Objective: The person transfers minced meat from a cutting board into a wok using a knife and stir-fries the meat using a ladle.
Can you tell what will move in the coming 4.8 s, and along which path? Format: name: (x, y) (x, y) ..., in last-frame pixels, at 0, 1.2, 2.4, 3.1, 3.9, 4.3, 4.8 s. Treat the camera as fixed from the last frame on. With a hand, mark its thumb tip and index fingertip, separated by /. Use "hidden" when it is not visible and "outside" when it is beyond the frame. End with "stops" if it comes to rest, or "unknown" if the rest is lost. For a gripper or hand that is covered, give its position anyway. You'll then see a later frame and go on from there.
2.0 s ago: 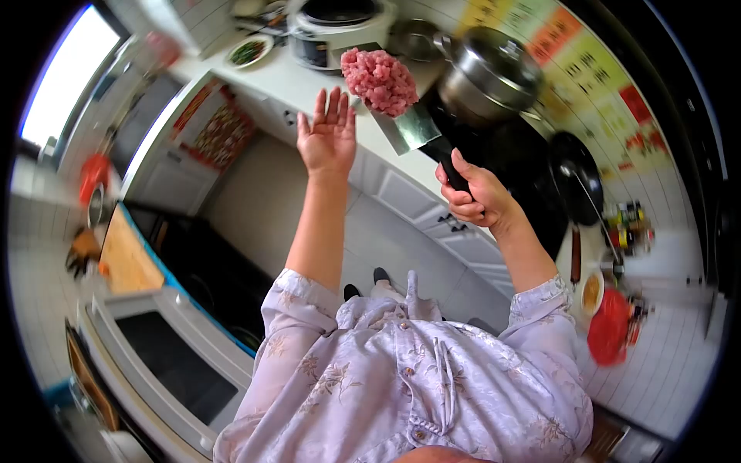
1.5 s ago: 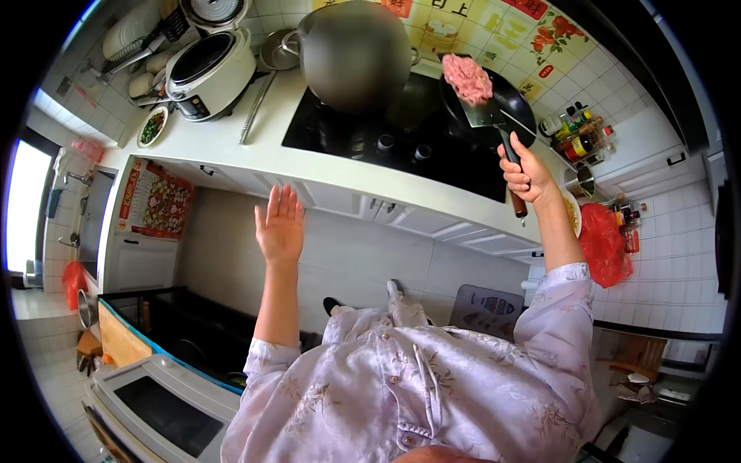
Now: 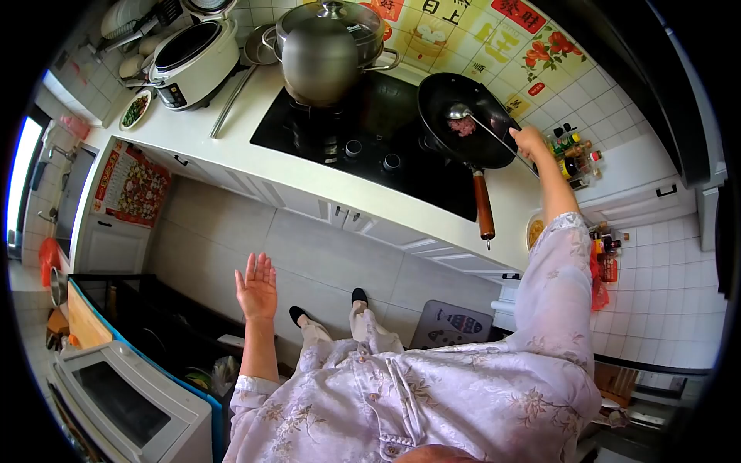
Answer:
cleaver with black handle: (500, 125) (527, 137) (513, 149) (508, 147) (501, 155) (527, 156) (537, 142)
long steel ladle: (492, 134) (492, 134) (508, 145) (510, 143) (504, 147) (508, 152) (498, 149)
left hand: (237, 270)/(254, 254) (534, 173)/(499, 160) (495, 158)/(491, 168) (491, 163)/(484, 173) (488, 182)/(470, 196) (505, 184)/(500, 202) (517, 174)/(523, 189)
right hand: (508, 129)/(518, 145) (523, 159)/(507, 160) (553, 192)/(550, 192) (549, 189)/(547, 184) (544, 193)/(540, 180) (547, 199)/(542, 186) (543, 188)/(537, 175)

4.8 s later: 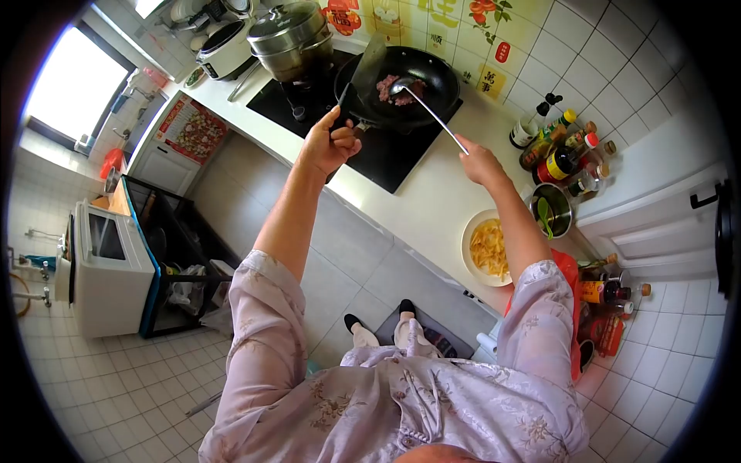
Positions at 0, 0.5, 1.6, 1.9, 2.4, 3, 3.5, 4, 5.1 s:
cleaver with black handle: (366, 69) (360, 74) (376, 121) (384, 72) (284, 66) (105, 135) (102, 182) (109, 199) (112, 200)
long steel ladle: (433, 116) (440, 116) (418, 106) (411, 103) stops
left hand: (336, 107)/(346, 122) (348, 111)/(354, 127) (326, 192)/(311, 190) (193, 293)/(196, 285) (169, 310)/(172, 306) (190, 297)/(193, 299) unknown
right hand: (462, 153)/(459, 137) (468, 158)/(466, 143) (376, 95)/(366, 96) (412, 80)/(408, 78) (315, 75)/(311, 71) (119, 137)/(118, 139) (113, 182)/(114, 178) (120, 194)/(118, 192) (125, 172)/(123, 175)

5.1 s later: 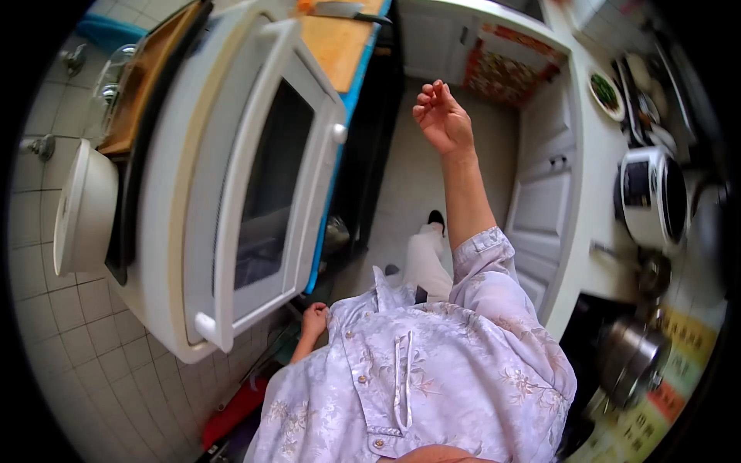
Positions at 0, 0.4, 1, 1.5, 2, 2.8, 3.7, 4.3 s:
minced meat: (562, 433) (562, 433) (562, 433) (562, 433) (562, 433) outside outside (540, 460)
left hand: (326, 307)/(324, 306) (342, 325)/(340, 322) (371, 353)/(370, 348) (337, 392)/(334, 388) (341, 413)/(339, 410) (345, 433)/(343, 430) (327, 431)/(326, 429) (330, 450)/(328, 448)
right hand: (447, 85)/(440, 85) (527, 272)/(512, 263) outside (544, 449)/(550, 442) outside outside outside outside

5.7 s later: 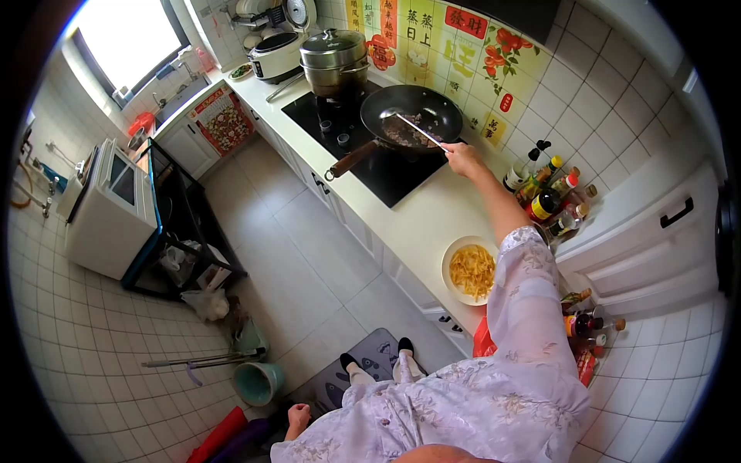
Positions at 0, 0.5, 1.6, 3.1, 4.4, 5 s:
long steel ladle: (423, 132) (468, 146) (439, 140) (469, 134) (448, 121) (443, 135)
right hand: (448, 153)/(442, 145) (507, 164)/(498, 156) (467, 162)/(461, 157) (508, 149)/(501, 143) (478, 142)/(473, 137) (486, 148)/(479, 145)

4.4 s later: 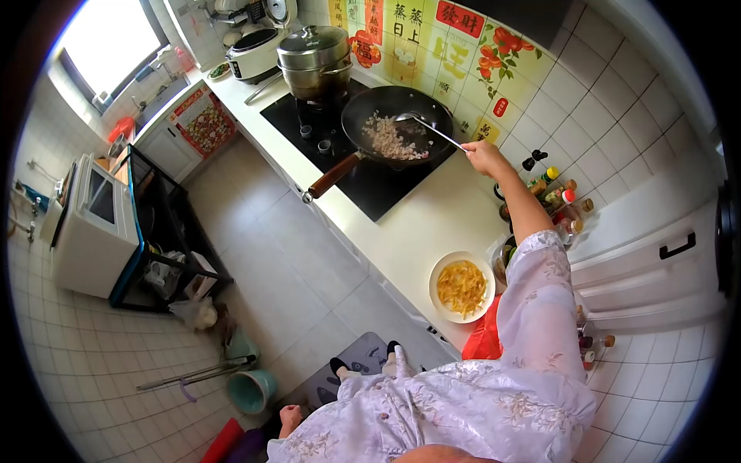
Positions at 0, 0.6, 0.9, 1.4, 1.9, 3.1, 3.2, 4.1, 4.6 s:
long steel ladle: (438, 132) (432, 149) (407, 139) (452, 152) (419, 153) (434, 158) (431, 163) (408, 130) (423, 144)
left hand: (299, 406)/(299, 407) (300, 404)/(302, 406) (301, 411)/(302, 413) (302, 408)/(301, 408) (252, 364)/(252, 365) (262, 351)/(260, 351) stops
right hand: (470, 156)/(464, 149) (480, 165)/(472, 160) (450, 165)/(443, 157) (496, 173)/(488, 164) (450, 181)/(446, 172) (478, 195)/(471, 182) (474, 196)/(467, 182) (428, 163)/(425, 154) (464, 182)/(458, 166)

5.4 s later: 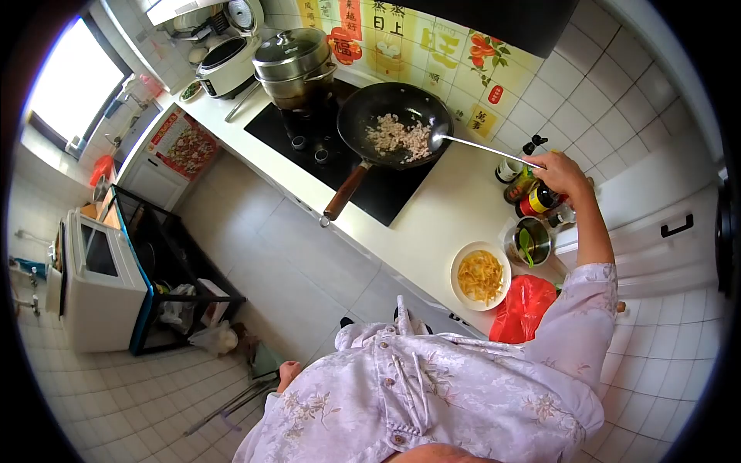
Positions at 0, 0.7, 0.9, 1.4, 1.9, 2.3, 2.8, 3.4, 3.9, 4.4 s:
minced meat: (399, 137) (393, 136) (387, 137) (383, 137) (381, 134) (381, 134) (381, 133) (389, 136) (385, 134) (391, 135)
long steel ladle: (487, 149) (444, 136) (451, 166) (457, 170) (430, 151) (457, 158) (437, 154) (417, 137) (445, 162) (431, 155)
right hand: (532, 171)/(524, 159) (479, 166)/(472, 153) (484, 198)/(478, 190) (507, 192)/(495, 179) (469, 181)/(461, 168) (507, 182)/(497, 170) (476, 184)/(467, 170) (448, 173)/(443, 160) (487, 196)/(480, 181) (467, 187)/(461, 170)

